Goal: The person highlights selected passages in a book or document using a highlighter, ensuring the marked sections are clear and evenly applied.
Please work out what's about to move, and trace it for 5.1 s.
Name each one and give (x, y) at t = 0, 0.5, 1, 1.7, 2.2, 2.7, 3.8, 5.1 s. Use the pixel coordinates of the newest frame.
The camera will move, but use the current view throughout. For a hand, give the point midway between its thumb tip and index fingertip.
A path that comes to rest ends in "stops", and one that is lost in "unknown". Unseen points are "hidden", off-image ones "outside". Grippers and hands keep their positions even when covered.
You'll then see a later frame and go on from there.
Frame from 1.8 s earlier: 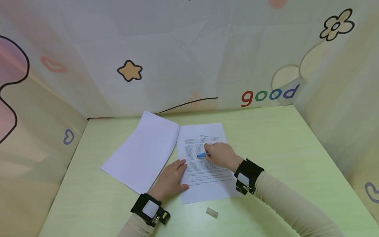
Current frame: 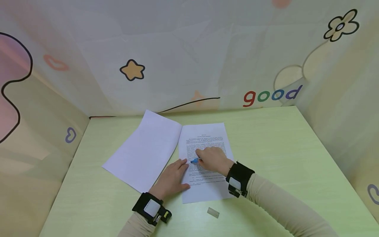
blue highlighter: (197, 161) (196, 161) (197, 162) (200, 161) (203, 160) (206, 160) (213, 160) (225, 159)
right hand: (202, 157) (200, 156) (200, 156) (203, 156) (206, 156) (209, 155) (217, 156) (228, 155)

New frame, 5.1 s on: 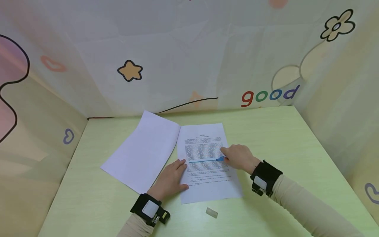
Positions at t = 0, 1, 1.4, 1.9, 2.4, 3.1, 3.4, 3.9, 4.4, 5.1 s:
blue highlighter: (223, 159) (231, 157) (234, 157) (234, 157) (225, 155) (205, 159) (199, 160) (194, 161) stops
right hand: (226, 155) (234, 155) (236, 154) (236, 154) (228, 153) (209, 156) (203, 156) (198, 157) stops

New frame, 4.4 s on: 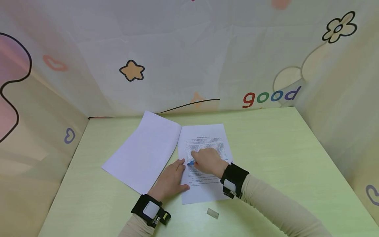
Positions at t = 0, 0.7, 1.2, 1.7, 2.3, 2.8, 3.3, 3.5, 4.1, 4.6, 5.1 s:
blue highlighter: (193, 163) (193, 163) (193, 163) (197, 162) (200, 162) (203, 162) (209, 161) (210, 161) (215, 160) (219, 159) (223, 158)
right hand: (198, 158) (197, 158) (198, 158) (200, 157) (203, 157) (206, 157) (211, 157) (214, 157) (219, 157) (223, 156) (226, 155)

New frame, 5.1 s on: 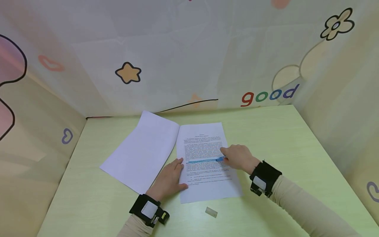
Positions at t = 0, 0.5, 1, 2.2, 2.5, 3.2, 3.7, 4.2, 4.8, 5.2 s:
blue highlighter: (223, 159) (228, 158) (232, 159) stops
stapled paper document: (201, 162) (201, 162) (201, 162) (201, 162) (201, 162) (201, 162) (201, 162) (201, 162) (201, 162) (207, 171)
right hand: (226, 155) (231, 155) (236, 156) stops

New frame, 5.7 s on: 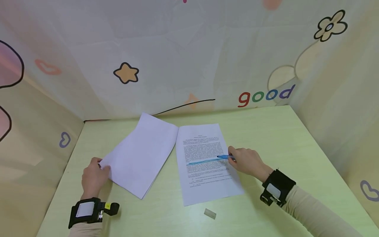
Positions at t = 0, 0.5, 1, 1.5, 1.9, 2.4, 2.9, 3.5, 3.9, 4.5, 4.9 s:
blue highlighter: (227, 157) (228, 156) (228, 156) (231, 152) (239, 147) (245, 141) (240, 143) (236, 144) (234, 146) (232, 148) (232, 149)
clear highlighter cap: (210, 214) (210, 214) (210, 214) (210, 214) (210, 214) (210, 214) (210, 214) (210, 214) (210, 214) (208, 205) (206, 198)
stapled paper document: (200, 163) (200, 163) (200, 164) (200, 163) (199, 167) (195, 162) (191, 158) stops
left hand: (113, 161) (114, 153) (113, 155) (129, 149) (163, 152) (195, 169) (209, 178) (215, 183) (215, 186) (214, 201) (209, 203)
right hand: (231, 155) (231, 155) (232, 154) (234, 151) (242, 146) (247, 142) (242, 143) (239, 145) (237, 146) (235, 147) (235, 149)

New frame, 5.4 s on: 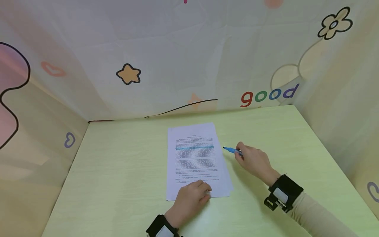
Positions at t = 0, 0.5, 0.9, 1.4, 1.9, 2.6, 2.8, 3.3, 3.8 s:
blue highlighter: (233, 151) (226, 157) (219, 166) (215, 171) (213, 172) (212, 174) (211, 175) (211, 178) (208, 179)
clear highlighter cap: (208, 192) (199, 177) (194, 171) (195, 172) (200, 173) (199, 175) (198, 175) (199, 179) (197, 180)
left hand: (211, 188) (205, 173) (201, 167) (202, 168) (206, 170) (206, 172) (203, 173) (202, 177) (201, 178)
right hand: (236, 151) (230, 157) (223, 165) (218, 169) (216, 170) (214, 172) (214, 172) (213, 175) (212, 176)

